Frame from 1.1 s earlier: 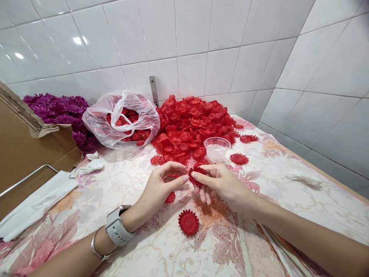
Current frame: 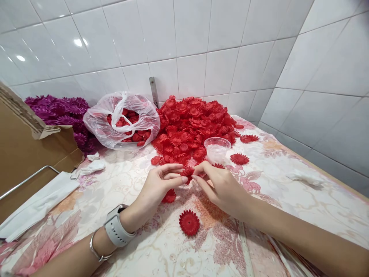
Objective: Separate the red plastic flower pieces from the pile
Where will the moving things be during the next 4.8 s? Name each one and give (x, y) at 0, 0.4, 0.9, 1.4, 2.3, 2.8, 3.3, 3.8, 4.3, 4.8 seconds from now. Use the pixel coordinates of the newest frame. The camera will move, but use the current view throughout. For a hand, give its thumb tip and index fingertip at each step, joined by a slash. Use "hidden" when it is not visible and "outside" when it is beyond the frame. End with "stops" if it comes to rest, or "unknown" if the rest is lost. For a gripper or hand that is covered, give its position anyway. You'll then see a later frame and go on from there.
stack of red plastic flower pieces: (188, 174) (188, 174) (190, 177) (199, 172) (192, 172) (197, 173) (197, 173) (197, 176) stops
red plastic flower piece: hidden hidden hidden (181, 172) (184, 191) stops
left hand: (189, 180)/(185, 170) (186, 181)/(185, 184) (185, 178)/(181, 181) (179, 173)/(176, 176) (185, 180)/(192, 179) (187, 177)/(189, 173) (186, 175)/(187, 173) (191, 179)/(191, 176) (188, 174)/(187, 171) (188, 174)/(187, 173)
right hand: (197, 175)/(195, 180) (188, 181)/(196, 179) (196, 178)/(201, 183) (199, 169)/(203, 175) (190, 168)/(194, 183) (190, 172)/(189, 172) (190, 173)/(191, 183) (190, 173)/(198, 187) (188, 175)/(189, 183) (190, 176)/(207, 192)

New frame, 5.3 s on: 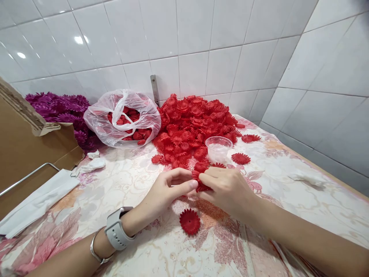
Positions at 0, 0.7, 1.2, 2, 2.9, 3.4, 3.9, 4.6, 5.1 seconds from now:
stack of red plastic flower pieces: (199, 181) (188, 170) (197, 173) (197, 173) (201, 179) (201, 170) (200, 171) (204, 172) (202, 168)
left hand: (197, 182)/(198, 181) (182, 166)/(178, 171) (184, 172)/(184, 174) (181, 167)/(183, 163) (197, 184)/(193, 183) (177, 172)/(175, 162) (182, 170)/(181, 164) (197, 186)/(194, 177) (180, 166)/(174, 167)
right hand: (191, 185)/(208, 192) (198, 177)/(194, 182) (193, 172)/(194, 175) (193, 172)/(192, 175) (190, 172)/(203, 188) (195, 164)/(199, 170) (197, 168)/(199, 174) (191, 177)/(209, 186) (200, 160)/(204, 172)

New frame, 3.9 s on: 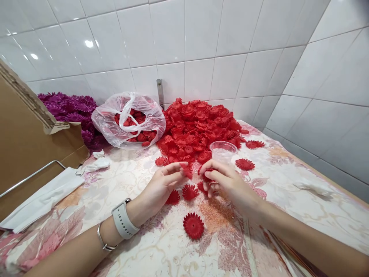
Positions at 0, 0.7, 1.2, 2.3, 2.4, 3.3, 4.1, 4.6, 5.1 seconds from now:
stack of red plastic flower pieces: (205, 175) (209, 176) (207, 171) (206, 178) (206, 178) (200, 181) (206, 182) (205, 186) (224, 176)
red plastic flower piece: hidden hidden hidden hidden hidden (193, 181) (195, 182) (203, 205) (203, 205)
left hand: (187, 173)/(186, 167) (202, 189)/(199, 180) (185, 169)/(179, 169) (201, 188)/(198, 180) (200, 186)/(197, 180) (193, 180)/(186, 181) (194, 178)/(194, 184) (193, 183)/(196, 190) (182, 168)/(178, 170)
right hand: (201, 171)/(203, 178) (196, 180)/(214, 190) (205, 164)/(209, 176) (196, 178)/(204, 188) (196, 179)/(203, 187) (194, 179)/(200, 187) (198, 183)/(198, 189) (195, 189)/(209, 198) (210, 164)/(218, 180)

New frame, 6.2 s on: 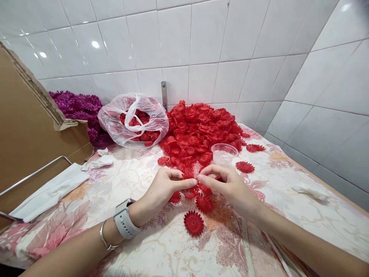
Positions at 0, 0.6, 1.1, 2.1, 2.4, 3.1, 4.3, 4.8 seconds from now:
stack of red plastic flower pieces: (208, 182) (203, 177) (207, 183) (217, 186) (220, 185) (219, 190) (219, 187) (227, 184)
left hand: (199, 180)/(188, 189) (197, 180)/(193, 180) (202, 190)/(205, 183) (199, 175)/(197, 188) (193, 172)/(184, 190) (189, 169)/(176, 190) (197, 176)/(202, 190) (191, 171)/(198, 184)
right hand: (198, 176)/(202, 184) (197, 178)/(206, 189) (199, 185)/(198, 181) (201, 171)/(203, 178) (205, 166)/(208, 174) (199, 174)/(203, 181) (203, 182)/(200, 185) (212, 164)/(214, 173)

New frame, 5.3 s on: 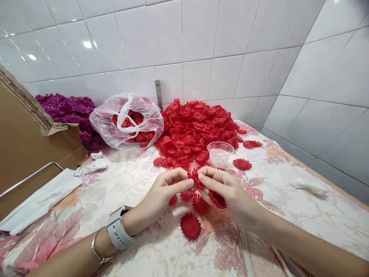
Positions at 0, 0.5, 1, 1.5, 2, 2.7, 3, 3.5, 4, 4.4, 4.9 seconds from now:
stack of red plastic flower pieces: (217, 198) (219, 185) (208, 180) (196, 181) (207, 180) (198, 178) (203, 181) (204, 185) (194, 182) (197, 178) (196, 180)
left hand: (194, 181)/(190, 188) (176, 163)/(171, 165) (186, 171)/(187, 172) (192, 184)/(192, 183) (197, 190)/(194, 183) (170, 162)/(170, 165) (194, 184)/(193, 178) (199, 196)/(199, 192) (187, 181)/(188, 186) (165, 160)/(163, 163) (186, 179)/(188, 181)
right hand: (197, 174)/(203, 185) (205, 168)/(212, 172) (204, 170)/(197, 171) (193, 183)/(187, 185) (191, 181)/(214, 186) (192, 177)/(198, 185) (193, 178)/(209, 187) (189, 182)/(209, 194) (189, 183)/(200, 194) (196, 177)/(203, 189) (194, 178)/(187, 179)

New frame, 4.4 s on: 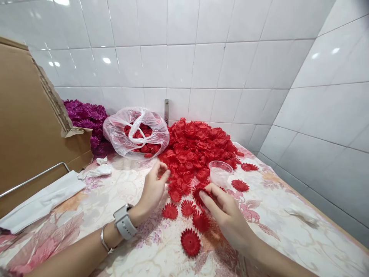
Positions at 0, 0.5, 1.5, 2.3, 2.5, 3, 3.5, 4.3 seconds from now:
left hand: (171, 173)/(169, 175) (190, 193)/(191, 195) (196, 202)/(196, 205) (193, 202)/(196, 203) (196, 200)/(196, 200) (199, 207)/(197, 207) (194, 191)/(188, 193) (196, 200)/(197, 205)
right hand: (201, 192)/(206, 204) (197, 193)/(190, 193) (191, 195)/(203, 207) (196, 189)/(200, 198) (194, 193)/(208, 201) (192, 199)/(210, 206) (195, 194)/(204, 202) (194, 193)/(201, 202)

